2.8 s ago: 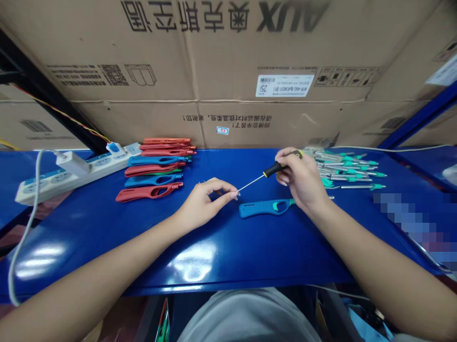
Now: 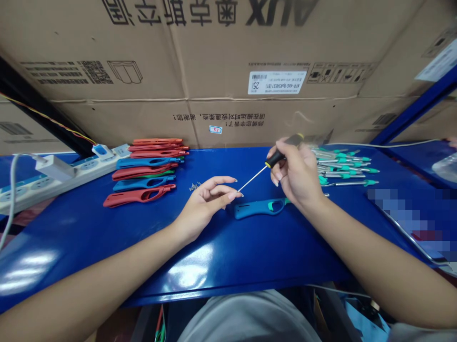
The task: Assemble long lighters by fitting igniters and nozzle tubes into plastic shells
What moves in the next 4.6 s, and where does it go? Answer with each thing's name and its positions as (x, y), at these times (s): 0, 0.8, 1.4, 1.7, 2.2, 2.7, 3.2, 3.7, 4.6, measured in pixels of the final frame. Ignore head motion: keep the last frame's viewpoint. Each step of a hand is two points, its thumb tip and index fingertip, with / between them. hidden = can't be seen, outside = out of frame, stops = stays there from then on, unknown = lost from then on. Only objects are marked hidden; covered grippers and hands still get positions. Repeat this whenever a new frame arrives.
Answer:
black and yellow screwdriver: (273, 161) (274, 163) (271, 163) (268, 169) (262, 173) (261, 176) (249, 175) (241, 173) (247, 179)
tiny silver screw: (238, 192) (239, 195) (239, 196) (240, 205) hidden hidden hidden hidden hidden
left hand: (238, 194)/(235, 182) (241, 198)/(238, 186) (241, 199)/(239, 188) (242, 215)/(242, 191) (240, 220)/(245, 202) (241, 220)/(245, 204) (241, 220)/(243, 209) (241, 220)/(241, 214) (243, 222)/(245, 214)
right hand: (276, 139)/(281, 146) (266, 145)/(280, 149) (271, 146)/(270, 139) (264, 152)/(265, 144) (252, 169)/(253, 158) (249, 177)/(249, 164) (243, 184)/(239, 149) (237, 174)/(227, 151) (247, 165)/(236, 152)

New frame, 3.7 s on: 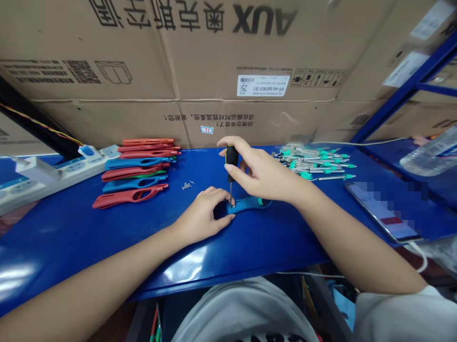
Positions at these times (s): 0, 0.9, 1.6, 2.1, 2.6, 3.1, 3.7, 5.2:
black and yellow screwdriver: (231, 169) (237, 175) (235, 181) (240, 180) (239, 182) (234, 185) (235, 178) (242, 181)
blue long lighter with metal nozzle: (253, 202) (253, 202) (249, 203) (249, 203) (249, 202) (240, 208) (248, 203) (251, 203)
left hand: (233, 215)/(233, 209) (234, 217)/(237, 209) (220, 190)/(226, 184) (221, 193)/(228, 191) (236, 221)/(242, 202) stops
right hand: (227, 170)/(218, 149) (236, 161)/(225, 150) (240, 174)/(221, 156) (232, 176)/(226, 155) (243, 175)/(226, 159) (229, 185)/(217, 167) (235, 172)/(220, 148) (233, 178)/(225, 160)

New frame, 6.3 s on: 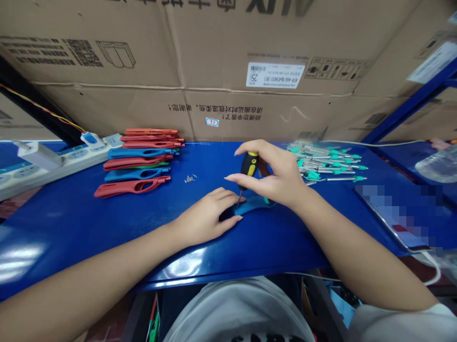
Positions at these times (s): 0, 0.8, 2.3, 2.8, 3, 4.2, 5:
right hand: (233, 177)/(230, 152) (241, 173)/(231, 158) (250, 157)/(231, 148) (238, 174)/(227, 156) (248, 166)/(225, 154) (242, 172)/(231, 156) (236, 181)/(228, 165)

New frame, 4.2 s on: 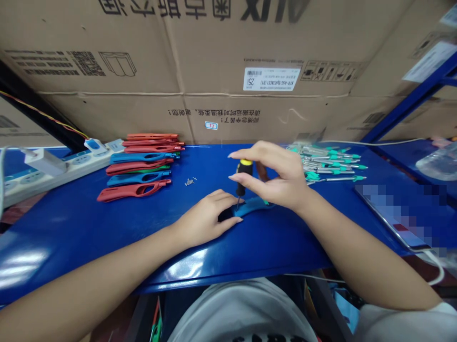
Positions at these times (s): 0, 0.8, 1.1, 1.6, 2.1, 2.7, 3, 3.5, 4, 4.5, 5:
black and yellow screwdriver: hidden (248, 182) (237, 186) (240, 186) hidden (236, 191) hidden (331, 132) (290, 157) (283, 163) (290, 163)
blue long lighter with metal nozzle: (256, 204) (255, 205) (252, 206) (246, 209) (254, 205) (244, 211) (251, 208) (239, 204) (218, 151) (229, 147) (229, 145)
left hand: (243, 220)/(246, 205) (242, 220)/(247, 205) (242, 219)/(245, 206) (242, 218)/(245, 208) (244, 218)/(248, 205) (243, 217)/(246, 208) (243, 218)/(249, 207) (219, 217)/(227, 201) (203, 160)/(209, 153) (216, 151)/(223, 147) (217, 148)/(221, 146)
right hand: (239, 174)/(229, 160) (233, 184)/(226, 168) (237, 182)/(218, 172) (233, 191)/(221, 183) (235, 175)/(235, 173) (228, 193)/(218, 185) (234, 179)/(218, 165) (285, 137)/(281, 136) (278, 165)/(273, 157) (269, 171)/(266, 164) (277, 170)/(274, 164)

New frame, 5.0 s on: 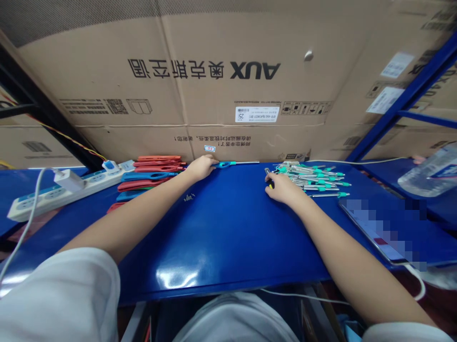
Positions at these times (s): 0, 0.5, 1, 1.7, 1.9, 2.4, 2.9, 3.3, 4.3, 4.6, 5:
orange lighter shell half: (159, 158) (159, 158) (165, 158) (169, 150) (190, 151) (242, 204) (227, 202) stops
orange lighter shell half: (159, 156) (159, 156) (165, 156) (169, 148) (190, 149) (242, 200) (227, 199) (234, 185) (230, 218) stops
left hand: (215, 167)/(219, 165) (210, 161)/(214, 161) (170, 159)/(159, 156) (168, 152)/(166, 151) (188, 156)/(186, 155) (240, 209)/(238, 209) (218, 209)/(213, 196) (211, 205)/(213, 201) (227, 228)/(227, 207) (221, 224)/(224, 216) (221, 224)/(220, 220)
right hand: (267, 187)/(265, 181) (266, 186)/(266, 182) (267, 179)/(261, 174) (268, 187)/(273, 192) (272, 186)/(277, 189) (269, 179)/(264, 178) (247, 213)/(245, 211) (252, 188)/(252, 190) (259, 184)/(266, 188) (307, 174)/(303, 171) (306, 179)/(306, 178)

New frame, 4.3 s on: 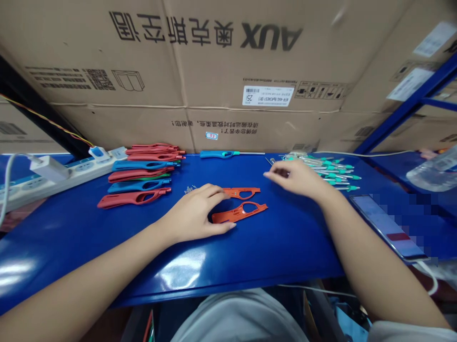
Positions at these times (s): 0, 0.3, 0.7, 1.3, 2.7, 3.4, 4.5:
igniter with white wire: hidden hidden hidden (292, 141) (242, 208) (244, 215) (243, 216)
left hand: (233, 224)/(233, 201) (227, 220)/(230, 210) (227, 220)/(225, 214) (222, 221)/(216, 217) (226, 205)/(231, 200) (228, 213)/(233, 212) (228, 210)/(233, 211)
right hand: (268, 177)/(274, 181) (317, 166)/(313, 163) (316, 171)/(316, 170) (306, 154)/(305, 151) (262, 210)/(263, 211) (265, 211)/(265, 217) (274, 214)/(271, 223)

